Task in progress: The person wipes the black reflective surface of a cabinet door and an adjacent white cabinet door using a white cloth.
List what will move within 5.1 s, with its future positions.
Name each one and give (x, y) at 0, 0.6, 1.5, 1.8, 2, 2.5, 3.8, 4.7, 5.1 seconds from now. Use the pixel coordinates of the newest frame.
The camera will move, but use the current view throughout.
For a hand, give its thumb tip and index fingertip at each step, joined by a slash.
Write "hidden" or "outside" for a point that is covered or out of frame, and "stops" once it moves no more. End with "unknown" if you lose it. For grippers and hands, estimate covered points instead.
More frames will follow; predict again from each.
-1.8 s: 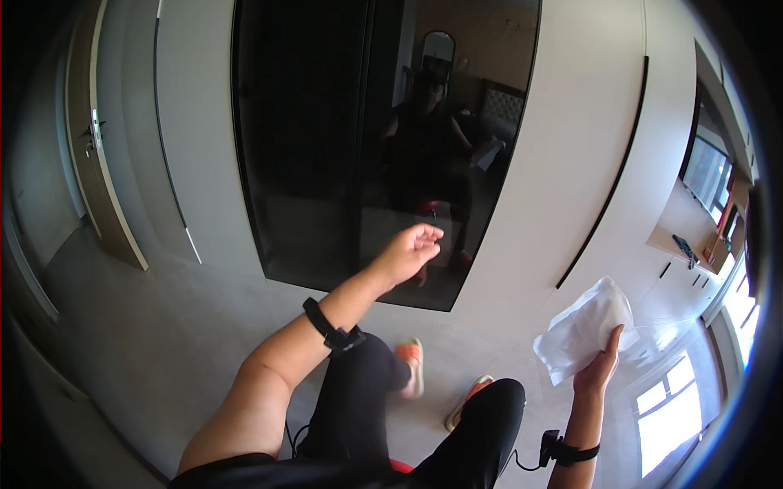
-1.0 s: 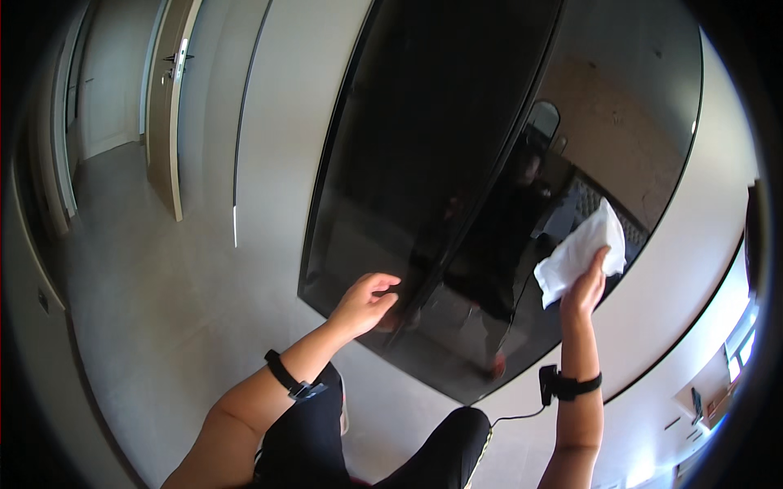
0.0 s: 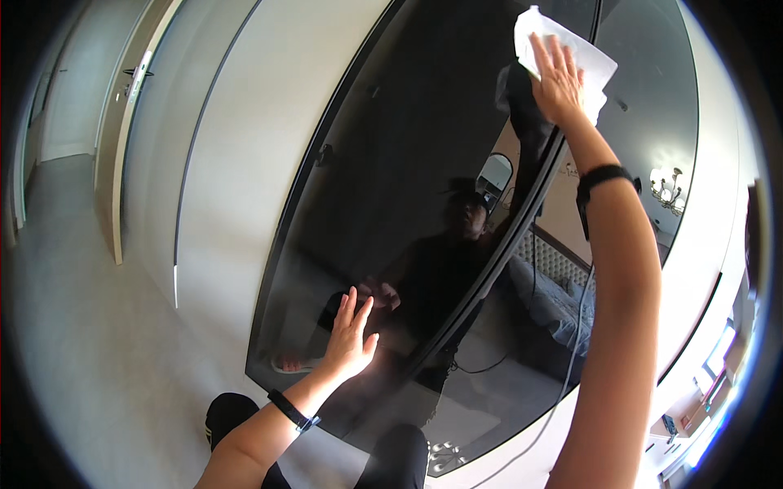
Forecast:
white cloth: (568, 61) (506, 187) (440, 196) (412, 289) (476, 121) (426, 179) (382, 292) (483, 273) (412, 386)
left hand: (374, 337)/(370, 298) (360, 331)/(355, 298) (356, 325)/(348, 292) (357, 325)/(347, 289) (354, 328)/(342, 291) (357, 320)/(340, 283) (321, 304)/(299, 272) (338, 314)/(328, 282) (359, 320)/(353, 288)
right hand: (536, 68)/(534, 35) (465, 224)/(479, 182) (425, 248)/(410, 207) (416, 310)/(405, 291) (475, 151)/(467, 120) (413, 242)/(397, 202) (373, 315)/(361, 290) (465, 283)/(461, 267) (394, 389)/(396, 383)

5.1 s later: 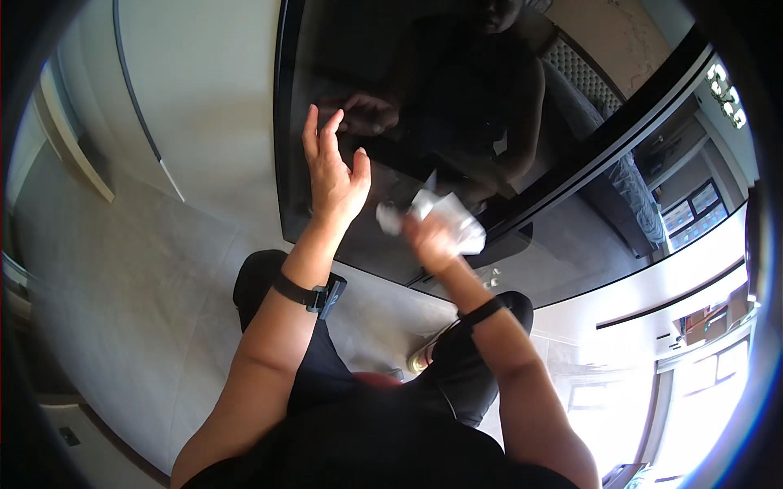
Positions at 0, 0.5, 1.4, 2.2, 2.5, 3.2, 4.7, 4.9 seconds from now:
white cloth: (438, 220) (585, 53) (505, 55) outside (360, 199) (389, 193) (387, 242) (382, 280)
left hand: (361, 149)/(344, 110) (356, 156)/(339, 117) (343, 151)/(320, 111) (346, 150)/(322, 111) (313, 142)/(280, 108) (335, 146)/(312, 107) (344, 151)/(335, 114) (344, 152)/(337, 116)
right hand: (417, 224)/(420, 217) (530, 29)/outside (524, 16)/outside outside (353, 207)/(351, 197) (374, 204)/(377, 198) (400, 255)/(396, 248) (392, 284)/(390, 279)

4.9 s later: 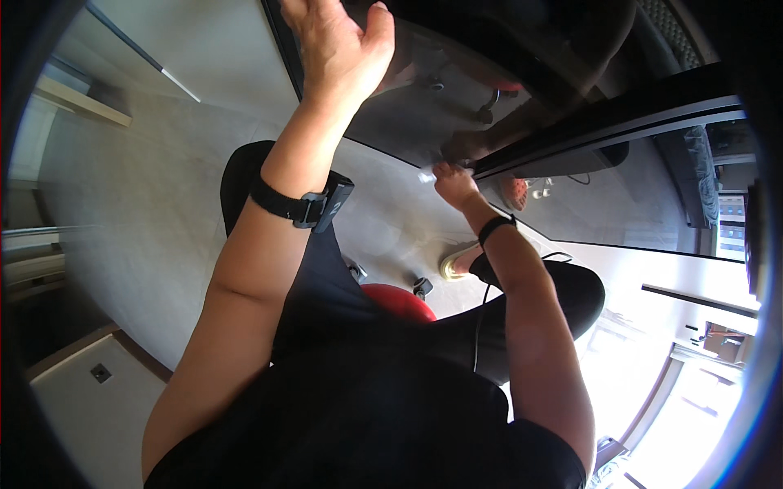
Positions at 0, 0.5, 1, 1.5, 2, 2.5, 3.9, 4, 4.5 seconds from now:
white cloth: (431, 175) (383, 131) (389, 168) (480, 186) (421, 148) (422, 137) (481, 195) (472, 191) (489, 193)
left hand: (371, 5)/outside (381, 7)/outside (347, 0)/outside outside outside outside (408, 2)/outside (412, 4)/outside (398, 5)/outside
right hand: (442, 182)/(440, 175) (396, 145)/(392, 137) (384, 185)/(381, 178) (455, 199)/(456, 198) (431, 161)/(424, 153) (437, 154)/(433, 144) (464, 208)/(465, 207) (453, 205)/(453, 203) (458, 199)/(458, 199)

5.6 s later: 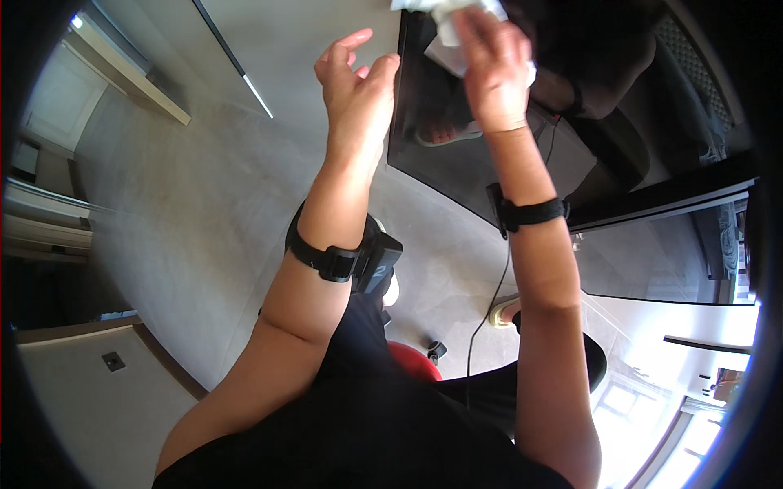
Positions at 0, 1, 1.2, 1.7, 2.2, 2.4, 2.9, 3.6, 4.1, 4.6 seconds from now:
white cloth: (453, 31) (450, 198) (410, 178) (459, 207) (413, 174) (453, 203) (444, 193) (442, 181) (476, 211) (448, 200)
left hand: (391, 55)/(364, 34) (374, 68)/(361, 48) (386, 75)/(367, 48) (389, 76)/(374, 50) (361, 71)/(373, 51) (366, 71)/(378, 50) (420, 85)/(431, 66) (484, 108)/(480, 83) (518, 110)/(498, 78) (504, 98)/(492, 72)
right hand: (467, 53)/(450, 26) (430, 207)/(431, 204) (414, 197)/(410, 190) (449, 222)/(449, 219) (418, 190)/(417, 186) (455, 217)/(454, 213) (449, 221)/(449, 217) (453, 208)/(454, 203) (479, 221)/(483, 214) (463, 203)/(459, 201)

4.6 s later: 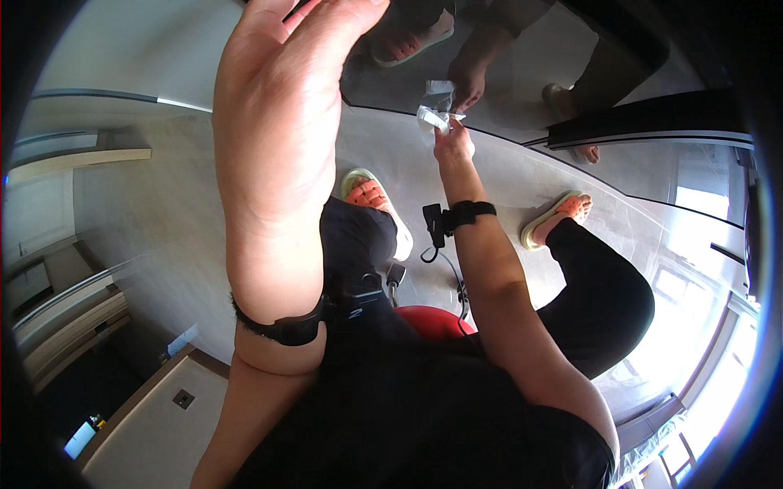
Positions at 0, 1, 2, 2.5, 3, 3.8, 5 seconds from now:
white cloth: (437, 119) (473, 147) (495, 115) hidden hidden hidden hidden
right hand: (455, 117)/(451, 116) (485, 158)/(487, 156) (531, 122)/(522, 107) unknown

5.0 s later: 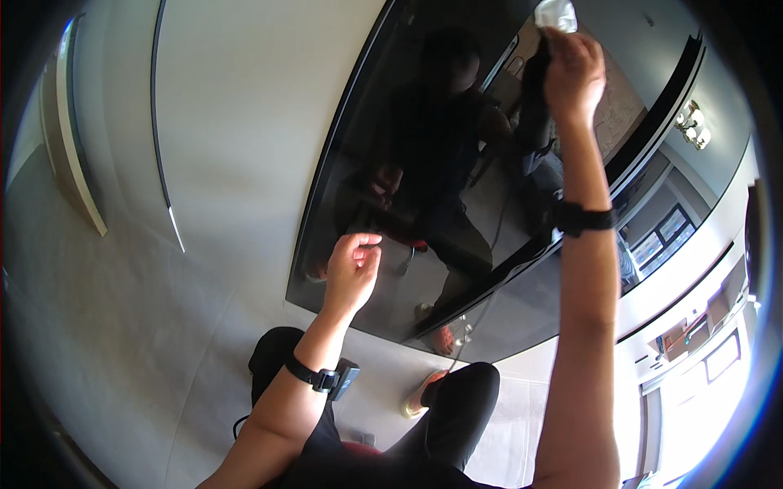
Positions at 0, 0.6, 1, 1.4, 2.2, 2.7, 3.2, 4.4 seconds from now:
white cloth: (555, 17) (488, 19) (390, 130) outside (445, 215) (412, 338) (435, 279) (444, 323)
left hand: (375, 249)/(373, 239) (368, 249)/(366, 240) (366, 246)/(363, 237) (368, 247)/(365, 238) (339, 227)/(340, 219) (371, 234)/(371, 226) (388, 242)/(388, 236) (464, 285)/(465, 269)
right hand: (551, 53)/(538, 39) (508, 73)/(493, 58) (417, 156)/(409, 143) outside (461, 244)/(453, 234) (419, 336)/(420, 333) (434, 301)/(429, 286) (442, 336)/(441, 325)

